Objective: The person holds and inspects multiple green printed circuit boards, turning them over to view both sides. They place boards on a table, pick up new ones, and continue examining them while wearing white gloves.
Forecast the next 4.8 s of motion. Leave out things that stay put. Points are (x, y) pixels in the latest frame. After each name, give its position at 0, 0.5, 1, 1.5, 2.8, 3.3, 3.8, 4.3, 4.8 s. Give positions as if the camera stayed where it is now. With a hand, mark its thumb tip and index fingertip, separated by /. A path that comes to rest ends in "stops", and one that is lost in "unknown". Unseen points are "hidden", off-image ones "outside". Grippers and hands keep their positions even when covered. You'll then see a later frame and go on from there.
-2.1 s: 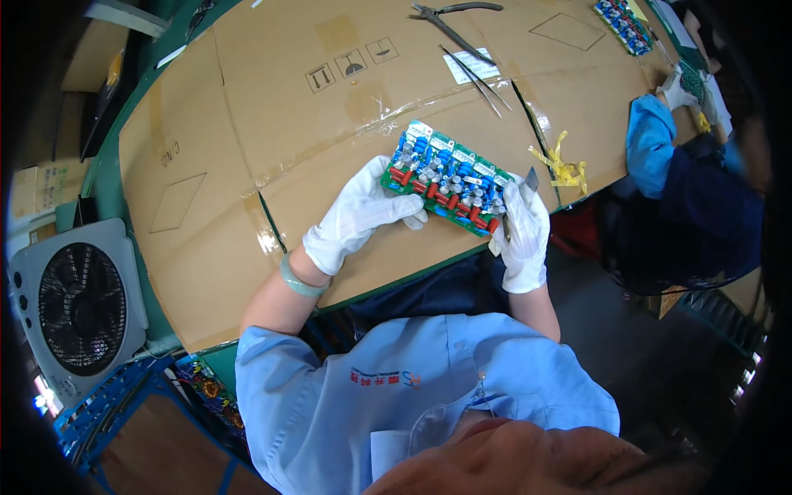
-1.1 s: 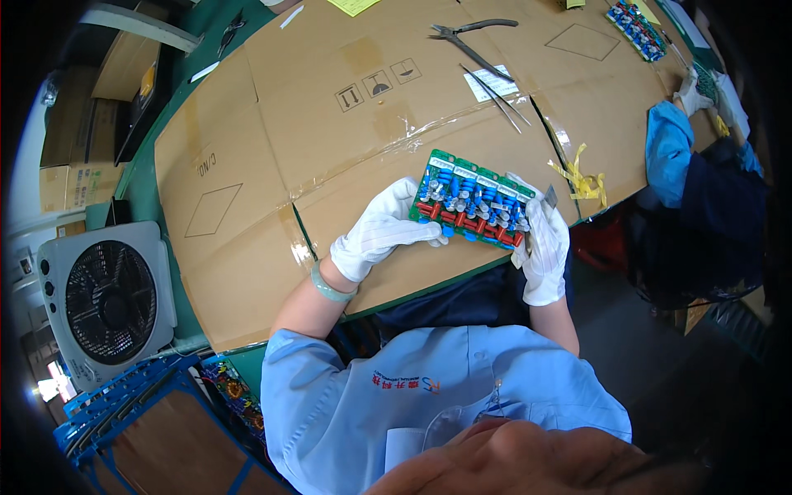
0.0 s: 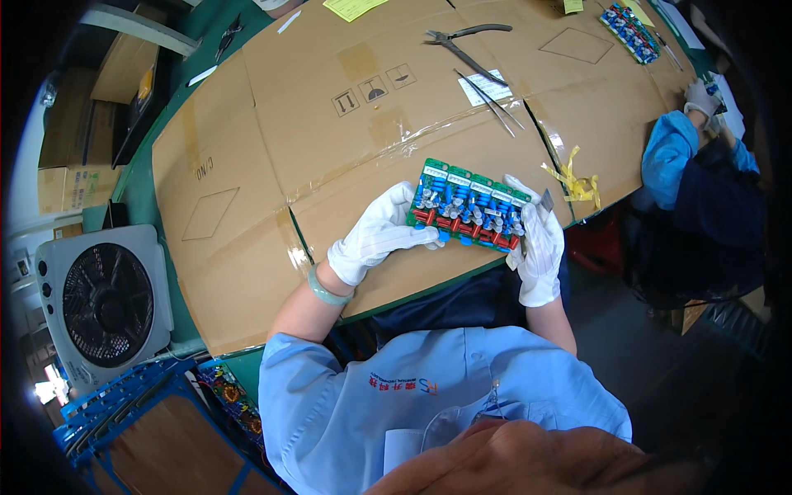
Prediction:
green circuit board with blue and red components: (468, 205) (472, 206) (472, 209) (458, 213) (446, 202) (447, 201) (444, 201) stops
small metal blade: (546, 203) (550, 206) (550, 208) (535, 214) (517, 202) (520, 201) (516, 208) (511, 207) (508, 201)
left hand: (433, 235)/(429, 207) (438, 233)/(438, 209) (437, 235)/(434, 213) (422, 242)/(419, 219) (413, 197)/(425, 191) (434, 226)/(420, 201) (429, 217)/(420, 188) (430, 214)/(418, 201) (431, 209)/(420, 200)
right hand: (527, 201)/(515, 180) (528, 208)/(516, 186) (532, 208)/(514, 186) (519, 215)/(506, 191) (496, 206)/(488, 189) (501, 204)/(491, 188) (490, 210)/(486, 189) (486, 210)/(483, 189) (485, 206)/(479, 190)

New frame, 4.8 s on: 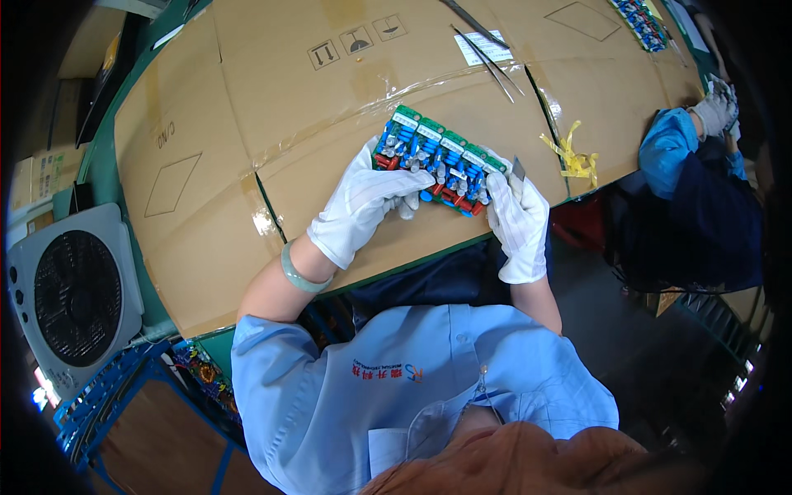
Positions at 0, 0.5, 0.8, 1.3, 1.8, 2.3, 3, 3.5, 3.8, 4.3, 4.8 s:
green circuit board with blue and red components: (439, 161) (453, 161) (459, 164) (468, 161) (471, 152) (481, 152) (493, 139) (540, 142) (623, 133) (675, 122) (662, 112)
small metal blade: (517, 172) (539, 164) (548, 171) (551, 164) (560, 158) (566, 161) (574, 160) (607, 179) (640, 204) (667, 254) (648, 250)
left hand: (430, 175)/(416, 163) (431, 178)/(420, 162) (435, 190)/(419, 169) (433, 206)/(430, 176) (432, 185)/(432, 167) (441, 182)/(440, 160) (450, 166)/(448, 146) (486, 168)/(489, 152) (592, 166)/(596, 144) (667, 122)/(658, 117) (655, 107)/(637, 93)
right hand: (492, 175)/(483, 156) (518, 165)/(504, 145) (531, 171)/(515, 145) (528, 165)/(523, 140) (532, 161)/(528, 131) (535, 169)/(536, 134) (538, 175)/(552, 128) (585, 185)/(595, 145) (644, 214)/(634, 179) (666, 263)/(664, 238) (648, 258)/(643, 233)

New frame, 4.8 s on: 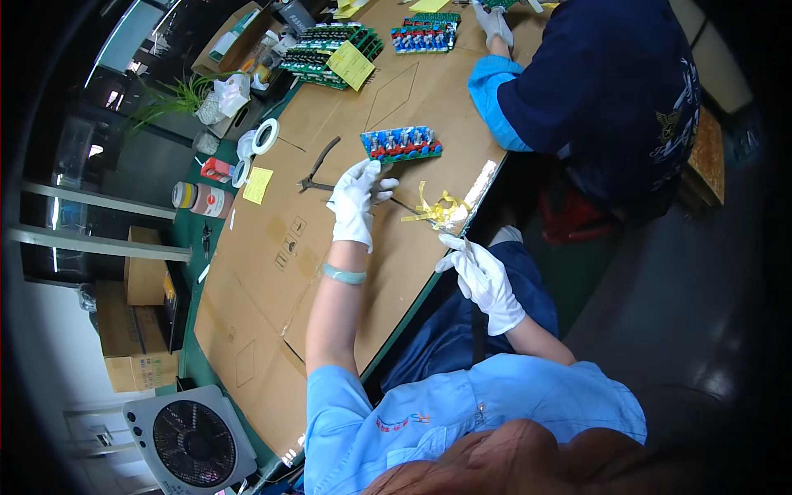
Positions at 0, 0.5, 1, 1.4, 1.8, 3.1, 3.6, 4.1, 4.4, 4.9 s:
green circuit board with blue and red components: (401, 144) (381, 158) (380, 165) (346, 204) (304, 298) (301, 298) (304, 297) (306, 291) stops
small metal blade: (465, 246) (455, 255) (454, 259) (448, 259) (353, 272) (336, 265) (336, 270) (340, 265) stops
left hand: (374, 163)/(377, 160) (340, 177)/(354, 168) (348, 170)/(361, 162) (314, 227)/(320, 206) (285, 321)/(283, 289) (286, 327)/(278, 291) (292, 325)/(281, 292) (292, 319)/(284, 289) (301, 318)/(293, 292) (287, 309)/(295, 289)
right hand: (463, 254)/(447, 242) (451, 265)/(436, 253) (450, 271)/(435, 258) (438, 273)/(426, 257) (340, 290)/(343, 272) (331, 286)/(334, 276) (330, 287)/(335, 285) (332, 285)/(337, 279) stops

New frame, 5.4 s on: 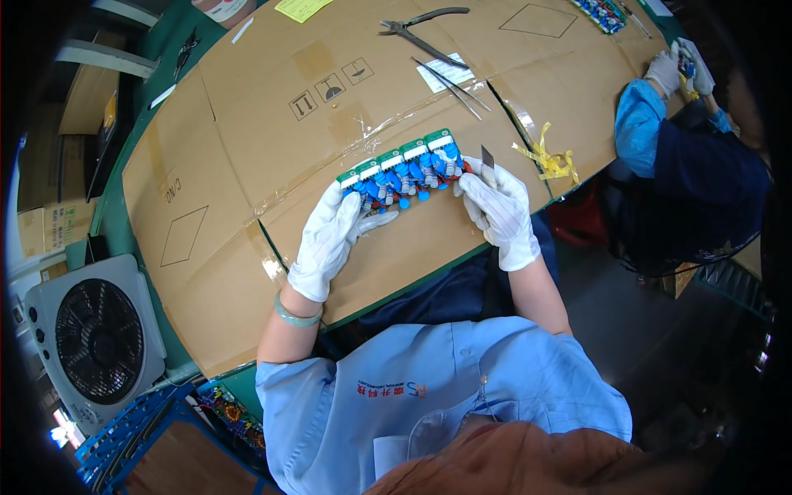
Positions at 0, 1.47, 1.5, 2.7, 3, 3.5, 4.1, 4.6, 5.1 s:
green circuit board with blue and red components: (401, 171) (436, 204) (436, 203) (429, 202) (427, 201) (423, 203) (414, 207) stops
small metal blade: (488, 160) (520, 164) (519, 164) (518, 162) (514, 161) (511, 162) (504, 164) stops
left hand: (353, 195)/(370, 172) (388, 233)/(416, 219) (387, 233)/(415, 219) (391, 221)/(348, 160) (387, 221)/(348, 162) (384, 222)/(348, 166) (360, 226)/(349, 174) (364, 226)/(347, 172) (367, 224)/(351, 171)
right hand: (465, 178)/(456, 162) (494, 183)/(479, 144) (492, 181)/(479, 142) (492, 176)/(479, 142) (488, 175)/(474, 144) (486, 175)/(471, 146) (477, 179)/(465, 151) stops

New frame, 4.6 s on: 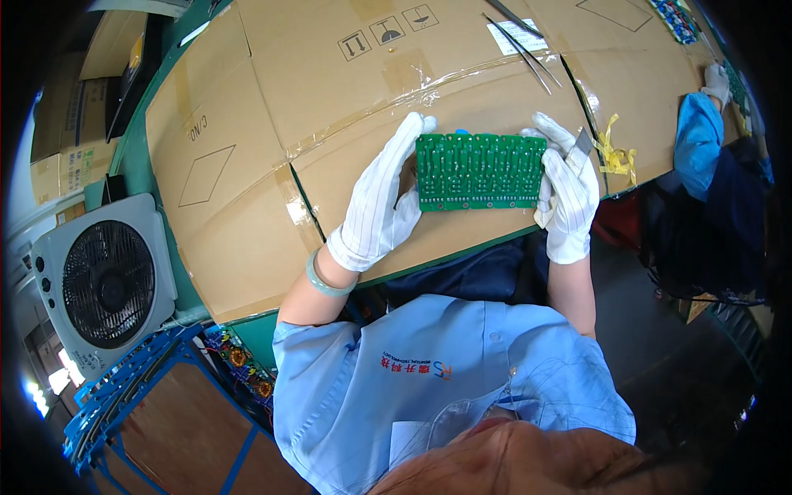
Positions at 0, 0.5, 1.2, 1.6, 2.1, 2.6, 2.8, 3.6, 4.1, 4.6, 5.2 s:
green circuit board with blue and red components: (480, 172) (481, 171) (481, 171) (485, 172) (488, 167) (486, 166) (488, 165) (491, 163) (492, 164) (496, 164) (472, 136)
left hand: (421, 184)/(414, 119) (424, 181)/(418, 119) (422, 183)/(416, 119) (418, 183)/(422, 120) (426, 176)/(417, 109) (419, 174)/(424, 113) (420, 170)/(429, 114) (427, 164)/(438, 111) (437, 168)/(439, 112) (450, 176)/(448, 119) (410, 156)/(428, 143)
right hand: (553, 152)/(542, 120) (554, 153)/(542, 122) (554, 156)/(543, 122) (561, 154)/(549, 121) (562, 153)/(550, 119) (562, 156)/(548, 123) (563, 156)/(547, 123) (570, 152)/(559, 113) (572, 150)/(559, 114) (573, 148)/(559, 111) (555, 157)/(540, 128)

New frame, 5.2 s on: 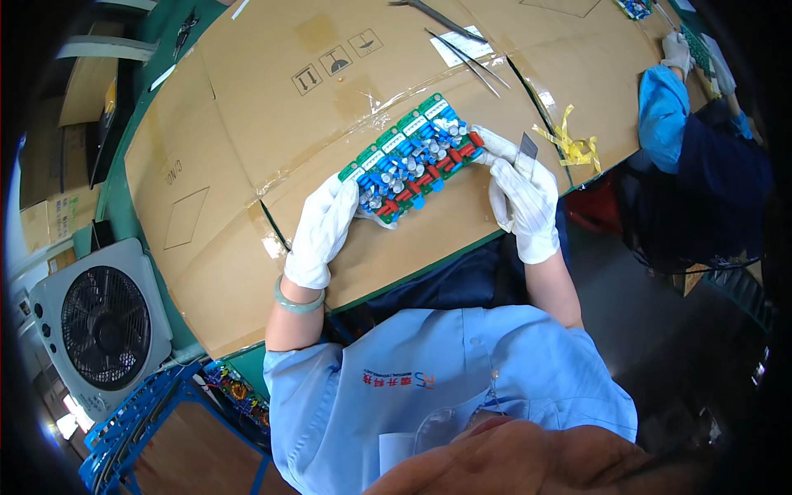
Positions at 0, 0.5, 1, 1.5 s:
green circuit board with blue and red components: (412, 158) (401, 169) (386, 185) (382, 189)
small metal blade: (527, 150) (522, 159) (507, 168) (507, 169)
left hand: (355, 187)/(373, 171) (320, 191)/(359, 174) (288, 208)/(352, 185) (277, 220)/(356, 191)
right hand: (498, 165)/(481, 138) (489, 175)/(474, 144) (477, 184)/(463, 151) (478, 185)/(464, 154)

